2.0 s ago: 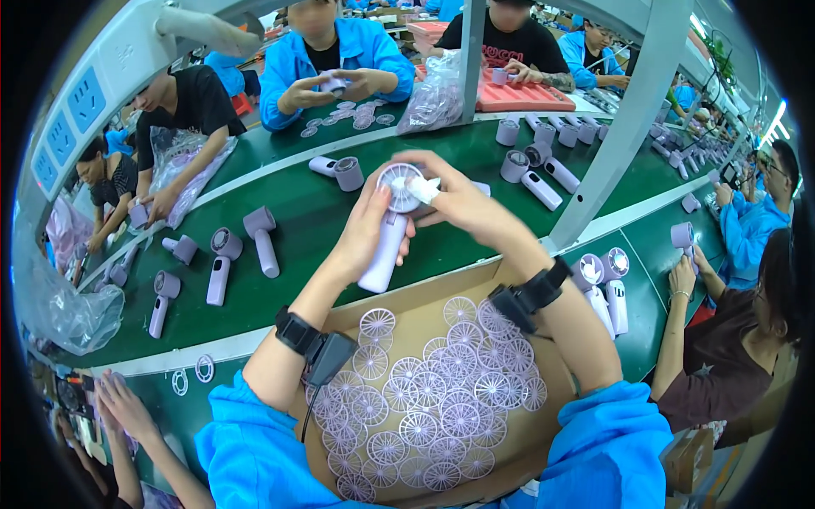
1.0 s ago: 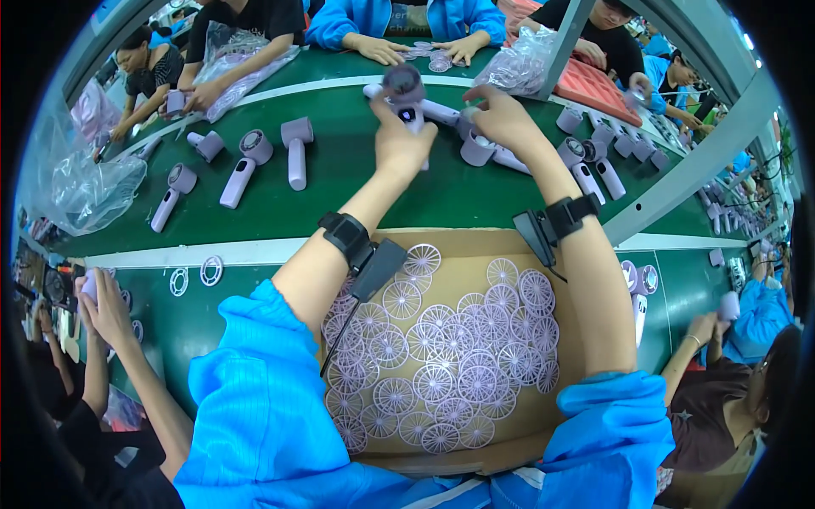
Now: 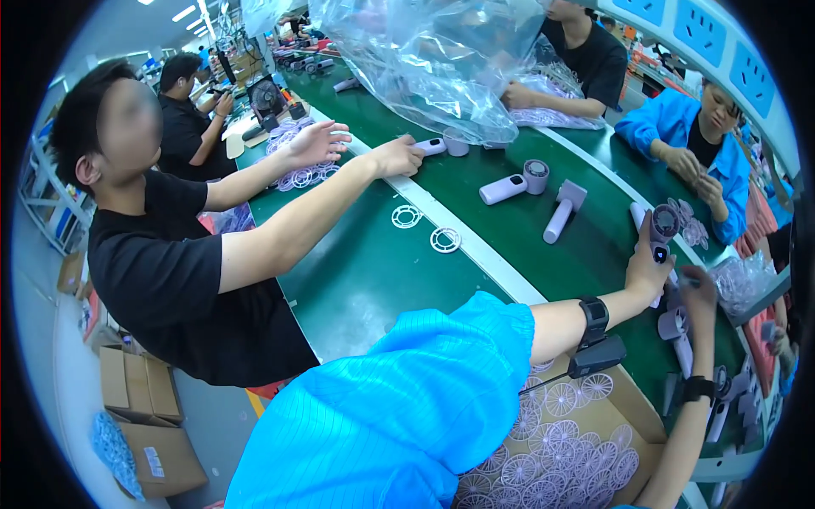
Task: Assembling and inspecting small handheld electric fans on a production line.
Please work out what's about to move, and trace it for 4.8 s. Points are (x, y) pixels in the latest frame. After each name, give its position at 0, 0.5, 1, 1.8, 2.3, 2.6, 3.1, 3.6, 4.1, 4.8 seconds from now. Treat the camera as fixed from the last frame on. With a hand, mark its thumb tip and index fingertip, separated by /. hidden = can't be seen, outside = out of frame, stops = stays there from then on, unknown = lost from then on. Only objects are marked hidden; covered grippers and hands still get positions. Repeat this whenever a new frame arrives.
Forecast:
lilac handheld fan: (661, 248) (678, 295) (673, 296) (678, 304) (683, 305) (685, 309) (684, 303) (703, 333) (684, 331) (684, 331)
lilac handheld fan: (679, 337) (679, 337) (679, 337) (679, 337) (679, 337) (679, 337) (679, 337) (678, 287) (666, 265) (676, 277)
small round silver cap: (704, 288) (714, 282) (694, 275) (689, 278) (693, 283) (695, 291) (702, 308) (707, 323) (686, 295) (686, 295)
left hand: (666, 261)/(643, 212) (677, 310)/(685, 249) (680, 311)/(685, 252) (680, 310)/(696, 261) (681, 311)/(698, 264) (680, 319)/(706, 273) (664, 296)/(673, 254) (666, 296)/(663, 256) (652, 239)/(649, 232) (674, 261)/(651, 228)
right hand: (678, 283)/(683, 271) (709, 300)/(715, 297) (705, 301)/(714, 290) (695, 306)/(705, 290) (709, 297)/(729, 275) (709, 295)/(724, 272) (679, 308)/(679, 301) (669, 325)/(674, 315) (567, 404)/(559, 384) (609, 384)/(608, 373)

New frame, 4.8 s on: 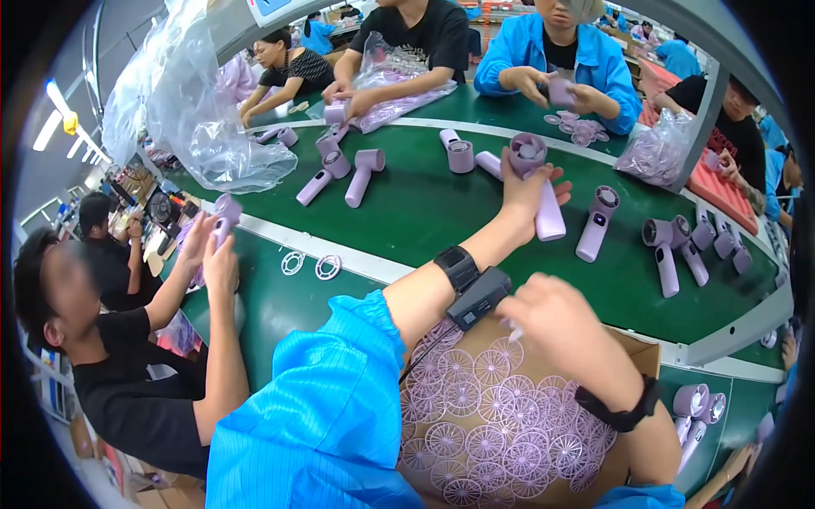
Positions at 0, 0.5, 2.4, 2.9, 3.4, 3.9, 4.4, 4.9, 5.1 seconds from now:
lilac handheld fan: (539, 185) (601, 202) (611, 238) (599, 247) (601, 259) (604, 255) (602, 254) (582, 214) (563, 214)
round lilac spoked grille: (512, 324) (617, 203) (613, 205) (630, 208) (640, 225) (637, 217) (632, 215) hidden hidden
left hand: (550, 169)/(515, 152) (599, 196)/(558, 138) (613, 238)/(605, 175) (621, 226)/(619, 181) (626, 226)/(636, 200) (626, 226)/(632, 196) (620, 222)/(621, 196) (599, 247)/(601, 239) (595, 269)/(591, 269)
right hand: (526, 323)/(517, 313) (629, 209)/(633, 192) (610, 231)/(621, 202) (630, 217)/(631, 195) (655, 211)/(633, 205) (650, 211)/(630, 210) (641, 220)/(631, 221) (674, 248)/(682, 234) (655, 273)/(665, 263)

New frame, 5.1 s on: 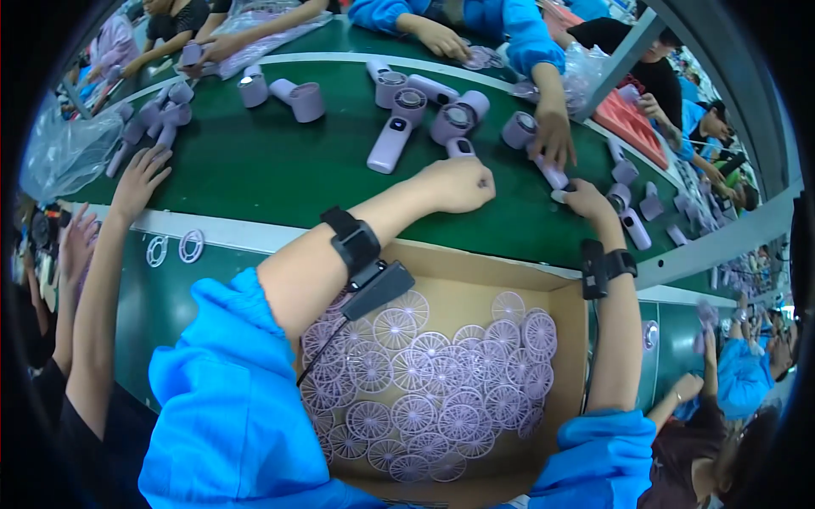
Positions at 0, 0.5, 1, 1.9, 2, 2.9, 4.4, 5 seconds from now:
lilac handheld fan: hidden (625, 190) (556, 158) (502, 159) (487, 150) (535, 136) (555, 182) (559, 188)
round lilac spoked grille: hidden hidden hidden (459, 360) (479, 315) (550, 141) (544, 136) (546, 151)
left hand: (490, 191)/(485, 191) (505, 208)/(499, 214) (527, 163)/(521, 181) (526, 150)/(494, 111) (503, 142)/(471, 101) (536, 143)/(500, 65) (545, 162)/(537, 114) (555, 172)/(548, 127)
right hand: (559, 192)/(569, 182) (624, 196)/(632, 196) (565, 160)/(562, 157) (469, 351)/(459, 338) (488, 303)/(477, 287) (540, 165)/(558, 132) (542, 155)/(551, 126) (565, 147)/(556, 126)

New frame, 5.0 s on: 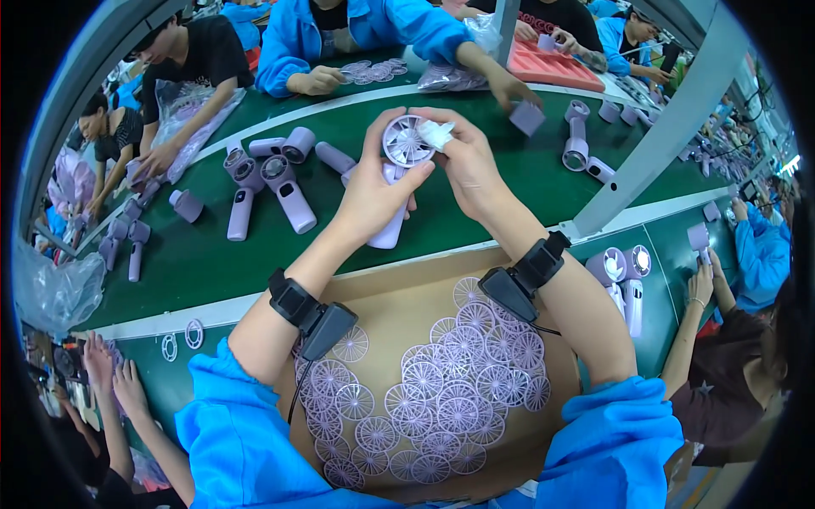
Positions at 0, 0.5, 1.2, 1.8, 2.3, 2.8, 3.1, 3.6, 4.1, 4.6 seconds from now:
lilac handheld fan: (397, 178) (390, 164) (347, 188) stops
lilac handheld fan: (576, 146) (569, 144) (450, 139) (384, 173) (388, 170) (403, 184) (393, 171) (385, 149) (391, 142) (386, 149)
round lilac spoked grille: hidden hidden hidden hidden hidden hidden (324, 377) (371, 223) (436, 138) (434, 141)
left hand: (421, 156)/(402, 115) (404, 180)/(401, 160) (433, 184)/(436, 185) (411, 157)/(385, 136) (411, 149)/(374, 120) (430, 176)/(403, 114) (416, 155)/(377, 113) (412, 148)/(361, 108) (426, 141)/(348, 82) (422, 137)/(357, 87)
right hand: (423, 126)/(411, 110) (564, 133)/(574, 129) (463, 166)/(460, 156) (354, 363)/(335, 354) (361, 384)/(326, 377) (362, 418)/(343, 417) (359, 399)/(345, 394) (381, 217)/(371, 205) (445, 137)/(437, 123) (458, 127)/(434, 132)

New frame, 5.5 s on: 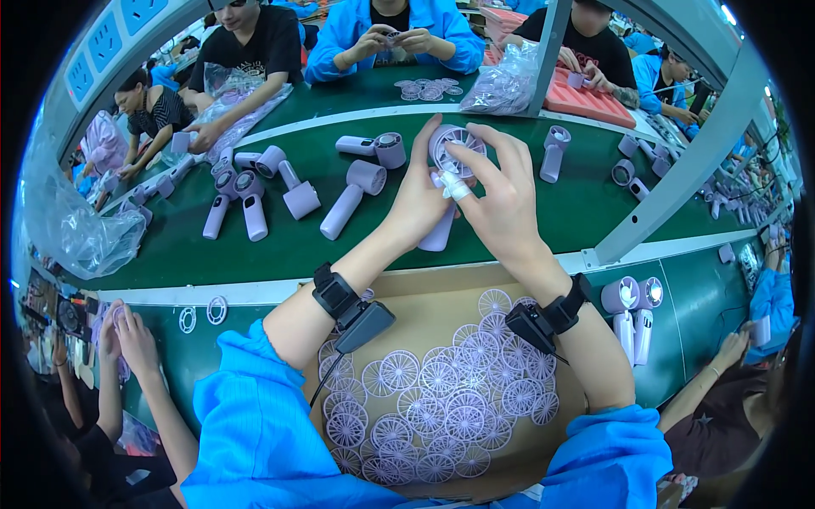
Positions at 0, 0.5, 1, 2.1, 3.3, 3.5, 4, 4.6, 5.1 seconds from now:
lilac handheld fan: (446, 187) (455, 187) (456, 186) (393, 189) stops
lilac handheld fan: hidden hidden hidden (568, 189) (443, 171) (439, 168) (457, 163) (470, 151) (481, 154)
round lilac spoked grille: hidden hidden hidden hidden hidden (408, 327) (493, 153) (506, 151) (522, 140)
left hand: (471, 179)/(441, 117) (473, 181)/(442, 120) (469, 171)/(455, 126) (455, 190)/(450, 185) (466, 153)/(440, 140) (461, 149)/(434, 138) (475, 141)/(450, 121) (505, 152)/(438, 95) (515, 159)/(454, 100)
right hand: (454, 179)/(455, 147) (462, 177)/(460, 147) (465, 161)/(458, 138) (571, 194)/(572, 182) (417, 329)/(399, 324) (429, 323)/(417, 318) (499, 168)/(498, 134) (508, 173)/(516, 142) (513, 174)/(523, 137)

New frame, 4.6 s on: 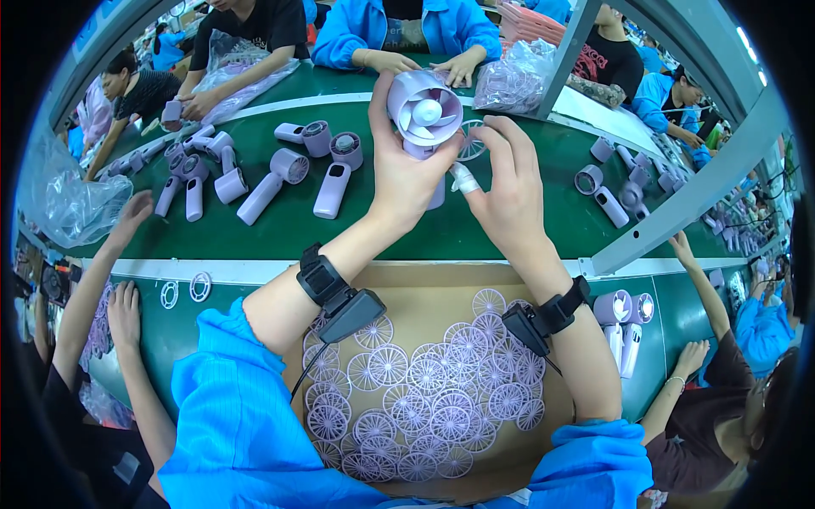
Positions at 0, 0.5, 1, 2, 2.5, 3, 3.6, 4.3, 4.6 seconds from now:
lilac handheld fan: (427, 137) (443, 142) (456, 147) (475, 178) (478, 185) (495, 176) (428, 166) (374, 160) (374, 160)
lilac handheld fan: hidden hidden hidden hidden hidden hidden hidden (512, 161) (442, 169)
round lilac spoked grille: (470, 140) (489, 128) (494, 134) (483, 149) (485, 151) (494, 141) hidden hidden hidden
left hand: (466, 140)/(393, 72) (477, 149)/(410, 78) (484, 157)/(419, 83) (472, 179)/(454, 115) (478, 182)/(463, 125) (493, 157)/(483, 120) (448, 187)/(452, 146) (477, 179)/(464, 151) (469, 157)/(436, 111)
right hand: (471, 166)/(480, 129) (477, 166)/(489, 124) (484, 165)/(499, 123) (485, 177)/(487, 140) (489, 177)/(487, 146) (500, 151)/(494, 128) (543, 118)/(534, 118) (512, 164)/(513, 154) (426, 338)/(393, 311)

